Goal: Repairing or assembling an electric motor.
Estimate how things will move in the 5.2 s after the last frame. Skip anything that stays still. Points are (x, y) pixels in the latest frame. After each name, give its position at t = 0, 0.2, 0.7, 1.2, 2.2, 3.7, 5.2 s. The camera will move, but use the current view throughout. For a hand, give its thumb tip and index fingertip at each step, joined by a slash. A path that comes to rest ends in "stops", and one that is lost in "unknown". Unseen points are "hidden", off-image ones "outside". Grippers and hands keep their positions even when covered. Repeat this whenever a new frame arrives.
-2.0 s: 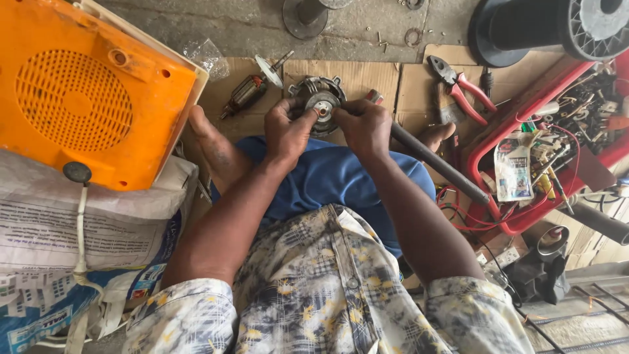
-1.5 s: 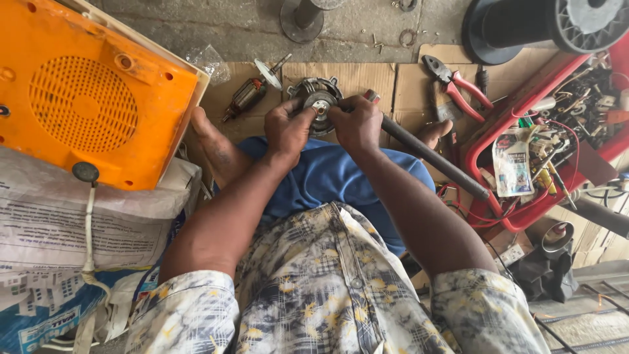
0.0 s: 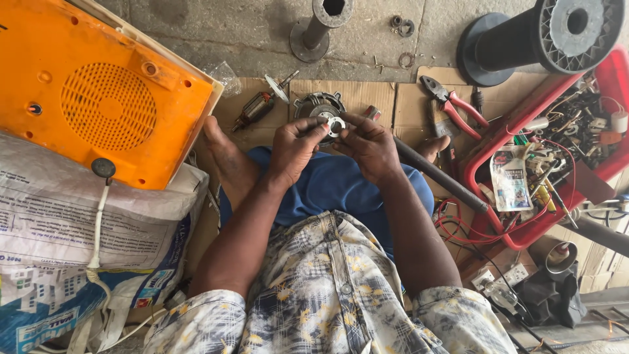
left hand: (326, 127)/(329, 123) (326, 128)/(328, 125) (315, 120)/(316, 116) (318, 131)/(310, 128) (325, 132)/(326, 123) (324, 132)/(326, 124) (314, 123)/(308, 112)
right hand: (345, 133)/(342, 117) (336, 144)/(338, 117) (336, 134)/(340, 120) (325, 139)/(340, 130) (340, 144)/(342, 128) (336, 146)/(337, 118) (324, 135)/(334, 117)

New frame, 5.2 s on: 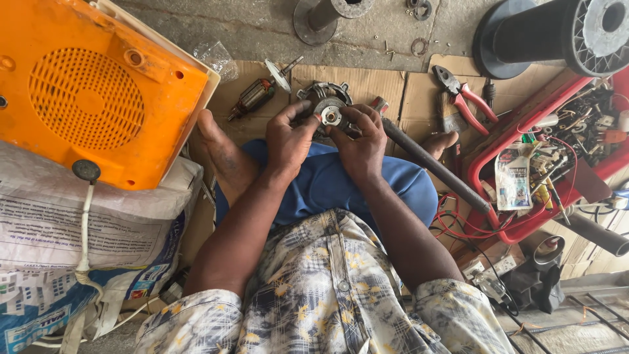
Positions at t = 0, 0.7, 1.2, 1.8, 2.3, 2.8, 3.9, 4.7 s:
gray metal motor housing: (324, 104) (323, 105) (325, 105) (326, 102) (325, 87) (327, 92) stops
left hand: (319, 116)/(312, 102) (320, 115)/(312, 104) (321, 114)/(314, 101) (319, 111)/(313, 99) (327, 109)/(326, 98) (334, 108)/(329, 101) (333, 116)/(329, 99) (337, 112)/(333, 101)
right hand: (329, 130)/(341, 111) (328, 130)/(338, 110) (330, 129)/(340, 108) (372, 94)/(372, 87) (381, 36)/(388, 36) (376, 74)/(374, 70) (340, 109)/(338, 100) (338, 104)/(338, 99)

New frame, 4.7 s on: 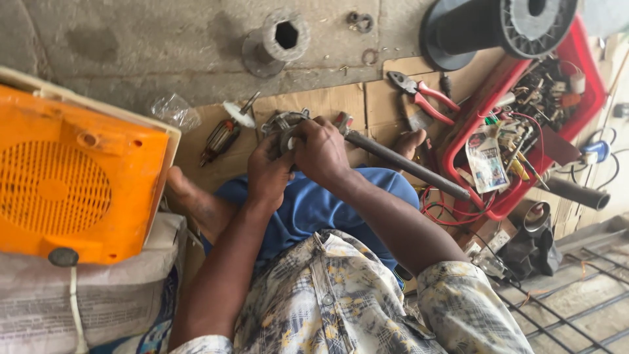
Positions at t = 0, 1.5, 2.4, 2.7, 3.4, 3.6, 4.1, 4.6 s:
gray metal motor housing: (285, 135) (295, 140) (407, 176) (429, 187) (425, 182) (413, 178) (332, 158) (254, 135)
small silver retaining ring: hidden (293, 145) (397, 172) (424, 181) (423, 166) (408, 146) hidden hidden
left hand: (298, 147)/(293, 135) (299, 161)/(292, 130) (435, 226)/(444, 162) (475, 248)/(491, 177) (457, 273)/(497, 209) (430, 256)/(466, 182) (350, 184)/(300, 114) (201, 119)/(217, 99)
right hand: (298, 138)/(298, 133) (326, 121)/(326, 123) (419, 200)/(392, 120) (422, 207)/(393, 136) (436, 187)/(391, 143) (423, 180)/(384, 150) (384, 178)/(351, 141) (347, 81)/(344, 78)

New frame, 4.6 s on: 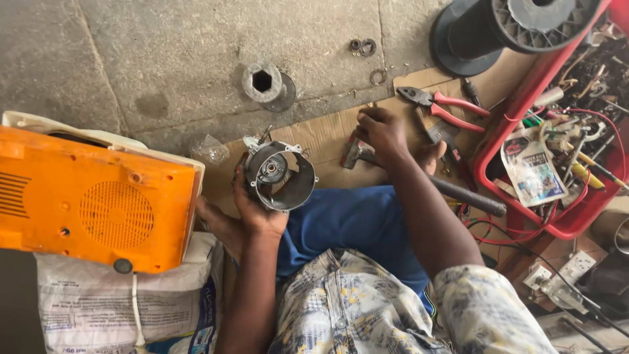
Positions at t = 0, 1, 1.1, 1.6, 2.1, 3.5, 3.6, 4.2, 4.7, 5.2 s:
gray metal motor housing: (280, 176) (297, 165) (300, 166) (310, 161) (318, 161) stops
left hand: (238, 171)/(250, 153) (256, 157)/(275, 150) (260, 158)/(276, 150) (280, 149)/(286, 143) (292, 146)/(302, 144) stops
right hand: (360, 115)/(359, 111) (349, 142)/(346, 134) (330, 170)/(326, 162) (307, 162)/(309, 152) (299, 165)/(304, 146) (299, 157)/(303, 147) (300, 156)/(304, 146) (326, 171)/(327, 161) (343, 202)/(344, 191) (298, 162)/(299, 151)

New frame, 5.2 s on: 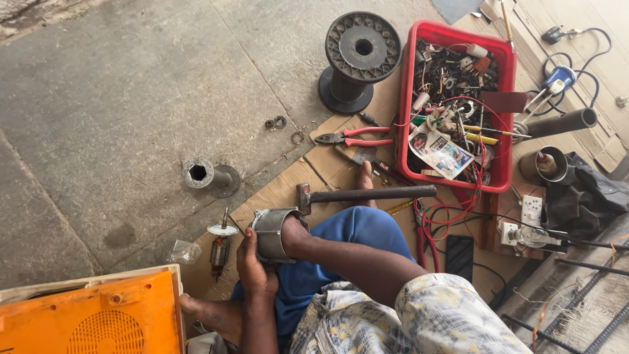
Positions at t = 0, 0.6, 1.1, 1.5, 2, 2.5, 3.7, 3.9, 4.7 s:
gray metal motor housing: (277, 235) (266, 236) (252, 233) (248, 229) (260, 234) (256, 227) (256, 239) stops
left hand: (246, 232)/(260, 226) (235, 238)/(251, 227) (237, 240)/(229, 237) (259, 242)/(231, 238) (266, 250)/(242, 241) (264, 243)/(244, 234) (273, 246)/(255, 235) (270, 247)/(254, 234) (268, 248)/(252, 235)
right hand: (257, 244)/(256, 234) (271, 241)/(267, 233) (259, 230)/(260, 216) (259, 208)/(262, 204) (288, 178)/(281, 173) (286, 170)/(292, 166) (269, 232)/(266, 228) stops

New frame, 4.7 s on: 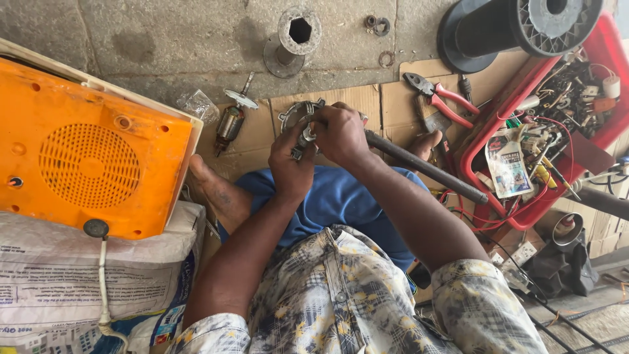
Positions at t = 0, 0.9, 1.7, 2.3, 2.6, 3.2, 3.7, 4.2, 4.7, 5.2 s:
gray metal motor housing: (303, 128) (309, 126) (312, 113) (303, 115) (295, 143) (323, 157) stops
left hand: (312, 142)/(306, 120) (317, 143)/(308, 122) (325, 143)/(311, 115) (263, 126)/(263, 112) (253, 143)/(274, 126) (293, 165)/(304, 147) (300, 158)/(311, 143) (302, 156)/(313, 143) (304, 160)/(313, 142) (303, 163)/(311, 147)
right hand: (317, 123)/(315, 118) (336, 122)/(333, 113) (365, 40)/(370, 35) (375, 59)/(376, 57) (401, 112)/(397, 103) (344, 134)/(319, 129) (339, 134)/(316, 127) (337, 131)/(315, 126) stops

